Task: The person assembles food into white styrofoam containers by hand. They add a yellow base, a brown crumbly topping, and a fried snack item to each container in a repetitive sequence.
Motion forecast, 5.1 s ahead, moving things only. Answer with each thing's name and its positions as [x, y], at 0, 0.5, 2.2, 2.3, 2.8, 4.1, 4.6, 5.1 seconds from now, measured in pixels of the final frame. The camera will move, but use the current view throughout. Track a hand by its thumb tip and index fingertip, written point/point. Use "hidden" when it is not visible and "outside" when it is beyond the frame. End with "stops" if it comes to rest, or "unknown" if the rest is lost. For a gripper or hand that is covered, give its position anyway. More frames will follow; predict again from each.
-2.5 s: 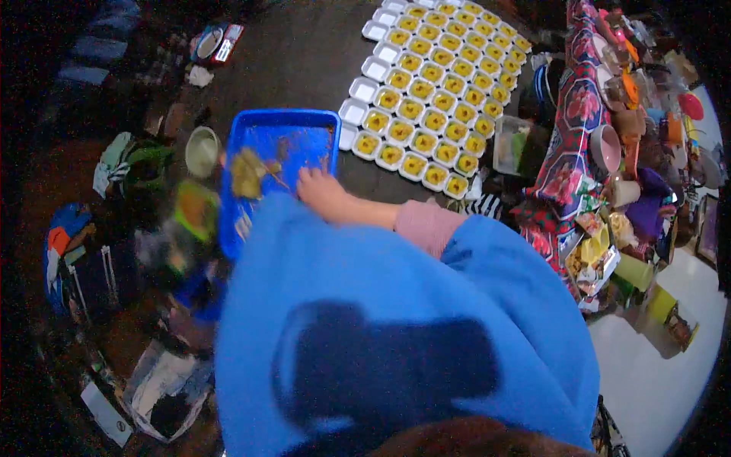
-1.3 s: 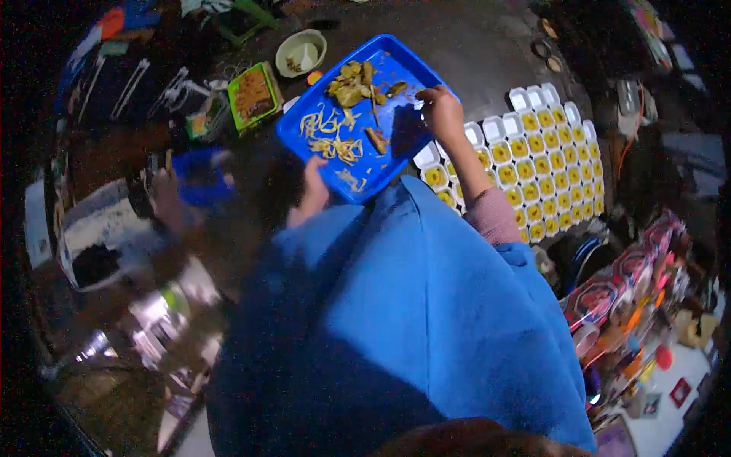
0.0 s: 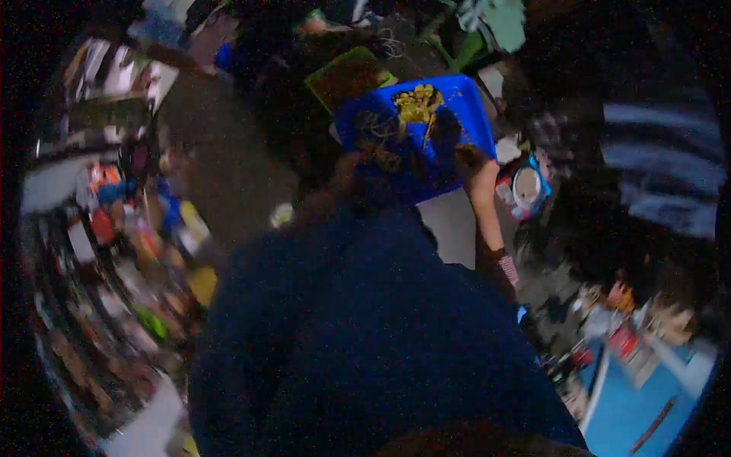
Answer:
blue plastic tray: [416, 139] [383, 185] [349, 198] [349, 195] stops
bunch of pale yellow shredded strips: [377, 139] [360, 206] [350, 213] [352, 210] stops
left hand: [369, 160]/[375, 159] [365, 233]/[365, 223] [359, 215]/[355, 213] [360, 214]/[356, 212] [360, 230]/[356, 231] stops
right hand: [462, 159]/[464, 155] [421, 174]/[419, 166] [390, 160]/[387, 154] [390, 160]/[387, 154] [379, 148]/[374, 152] [378, 168]/[374, 157] [380, 153]/[379, 141] [382, 166]/[381, 152]

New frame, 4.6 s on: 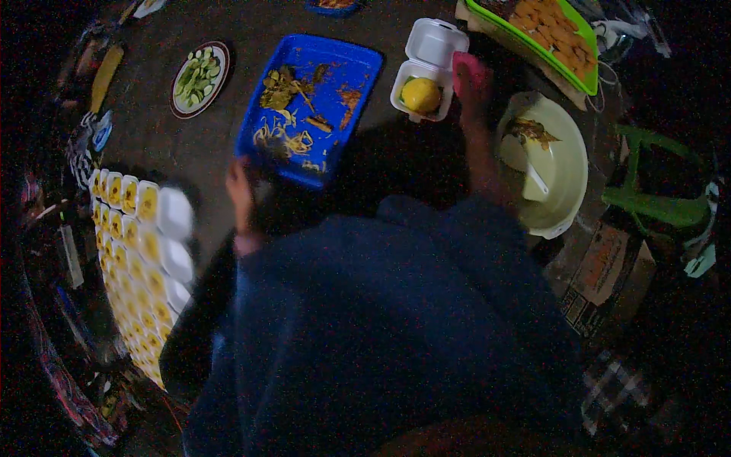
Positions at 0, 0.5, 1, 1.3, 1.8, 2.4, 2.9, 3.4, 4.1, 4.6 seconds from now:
blue plastic tray: [310, 110] [308, 113] [308, 117] [298, 131] [307, 128] [315, 128] [317, 118] [324, 109] stops
small pink cup mold: [468, 74] [449, 94] [452, 156] [447, 148] stops
bunch of pale yellow shredded strips: [283, 135] [280, 139] [284, 147] [282, 164] [289, 166] [290, 177] [369, 119] [431, 110] [430, 113] [427, 118]
bunch of brown crumbly topping: [349, 98] [348, 102] [348, 107] [339, 115] [352, 114] [357, 112] [356, 95] [366, 91] stops
left hand: [238, 163]/[246, 160] [245, 174]/[247, 172] [269, 176]/[271, 176] [280, 183]/[284, 182] [299, 188]/[303, 191] [305, 190]/[308, 195] [307, 179]/[308, 183] [308, 173]/[311, 176] [306, 175]/[309, 182] [309, 178]/[314, 184]
right hand: [445, 73]/[467, 61] [417, 102]/[447, 80] [434, 152]/[451, 138] [414, 135]/[422, 127] [307, 177]/[299, 169] [303, 178]/[293, 175] [377, 119]/[371, 107] [436, 112]/[429, 102] [435, 100]/[431, 93] [431, 86]/[427, 78]

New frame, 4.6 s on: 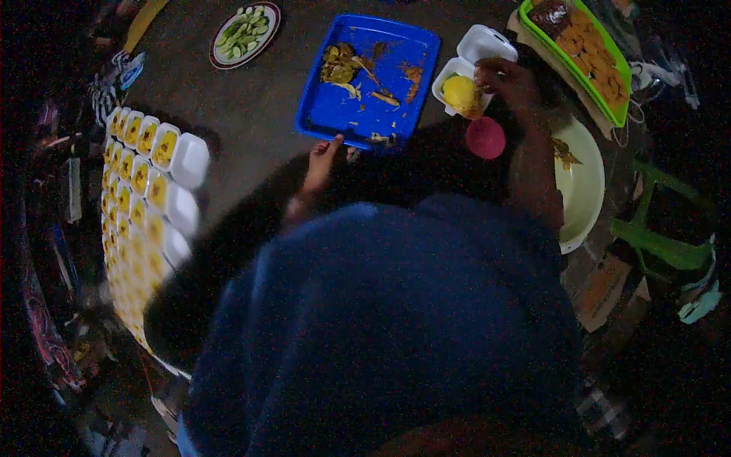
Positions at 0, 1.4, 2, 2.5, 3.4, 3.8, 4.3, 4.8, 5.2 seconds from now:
bunch of brown crumbly topping: [412, 75] [404, 75] [451, 73] [462, 83] stops
right hand: [479, 74]/[475, 68] [400, 89]/[402, 91] [449, 74]/[448, 70] [464, 85]/[460, 81] [449, 65]/[445, 59] [406, 97]/[406, 94] [452, 77]/[452, 76] [467, 71]/[464, 70] [408, 65]/[406, 66]

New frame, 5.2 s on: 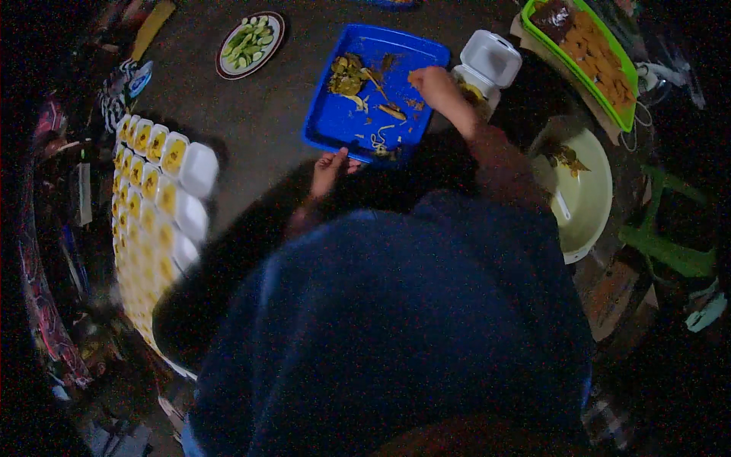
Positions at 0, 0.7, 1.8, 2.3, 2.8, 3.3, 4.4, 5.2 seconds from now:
clear plastic bag of dark brown topping: [554, 19] [554, 19] [554, 19] [554, 19] [548, 14] [414, 36] [241, 195] [269, 106]
left hand: [345, 150]/[350, 159] [346, 153]/[353, 160] [299, 121]/[309, 125] [291, 121]/[295, 119] [284, 125]/[287, 120] [423, 106]/[368, 36] [361, 155]/[278, 96] [337, 122]/[262, 82]
right hand: [417, 80]/[415, 80] [411, 98]/[406, 91] [396, 15]/[394, 12] [588, 46]/[603, 51] [565, 7]/[572, 10] [474, 39]/[483, 30] [288, 149]/[294, 118] unknown

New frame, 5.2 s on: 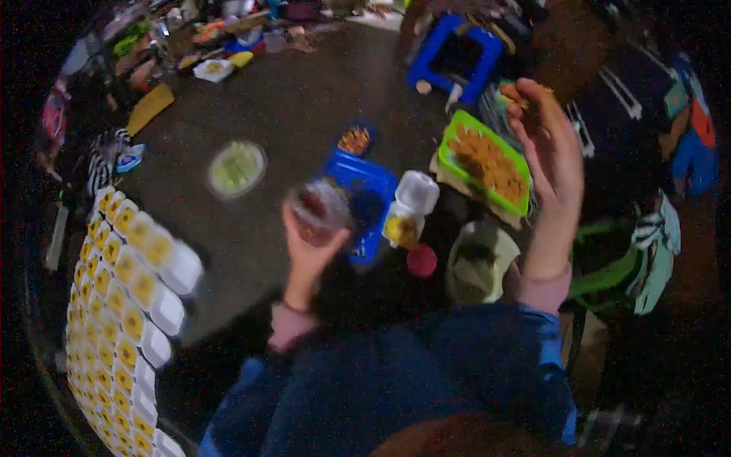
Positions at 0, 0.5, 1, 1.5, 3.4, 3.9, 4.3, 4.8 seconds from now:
clear plastic bag of dark brown topping: [319, 213] [302, 240] [311, 254] [315, 237] hidden hidden hidden hidden
green tray of fried nuggets: [484, 165] [479, 166] [488, 170] [489, 167] [180, 376] [171, 361] [191, 366] [224, 378]
fried nugget: hidden hidden hidden hidden [129, 352] [129, 331] [149, 330] [190, 339]
left hand: [348, 233]/[300, 195] [319, 251]/[284, 231] [319, 267]/[306, 241] [323, 252]/[318, 226] [204, 429]/[182, 427] [187, 424]/[184, 409] [203, 437]/[201, 428] [226, 454]/[224, 448]
right hand: [542, 111]/[528, 96] [487, 184]/[474, 186] [483, 187]/[485, 192] [495, 181]/[485, 183] [208, 353]/[217, 355] [159, 317]/[151, 308] [171, 332]/[169, 319] [167, 324]/[169, 323]

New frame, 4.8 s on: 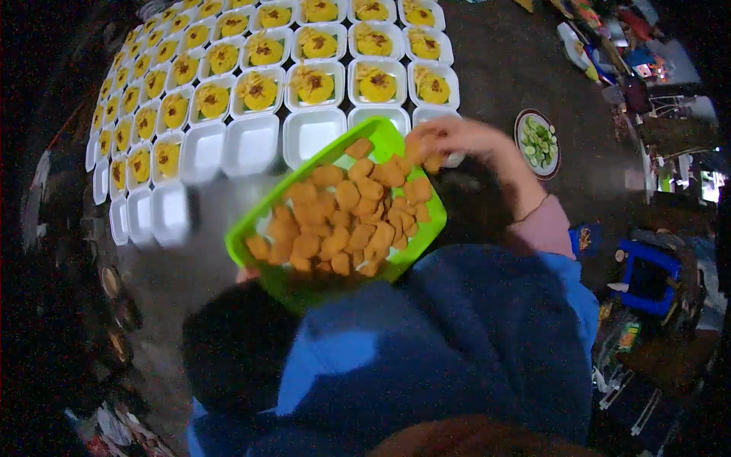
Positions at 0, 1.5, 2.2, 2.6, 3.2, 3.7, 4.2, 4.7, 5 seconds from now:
green tray of fried nuggets: [337, 214] [337, 228] [326, 225] [319, 231] [313, 226] [290, 241] [255, 227] [217, 252] [203, 305]
fried nugget: [434, 161] [429, 88] stops
fried nugget: [413, 151] [383, 71] [377, 89] stops
fried nugget: [361, 170] [378, 196] [359, 171] [348, 151] [334, 77] [320, 84] stops
fried nugget: [359, 149] [392, 173] hidden hidden [353, 152] [289, 169] [267, 89] hidden hidden
left hand: [239, 271]/[240, 259] [249, 281]/[250, 273] [244, 293]/[245, 285] [245, 291]/[246, 282] [243, 292]/[245, 285] [233, 308]/[235, 301] [222, 312]/[223, 306] [201, 338]/[198, 329] [212, 388]/[208, 377]
right hand: [420, 148]/[409, 141] [386, 63]/[392, 66] [357, 169]/[350, 156] [334, 151]/[330, 139] [324, 87]/[330, 84] [291, 170]/[296, 161] [256, 98]/[266, 91] [222, 143]/[220, 133] [182, 260]/[165, 264]

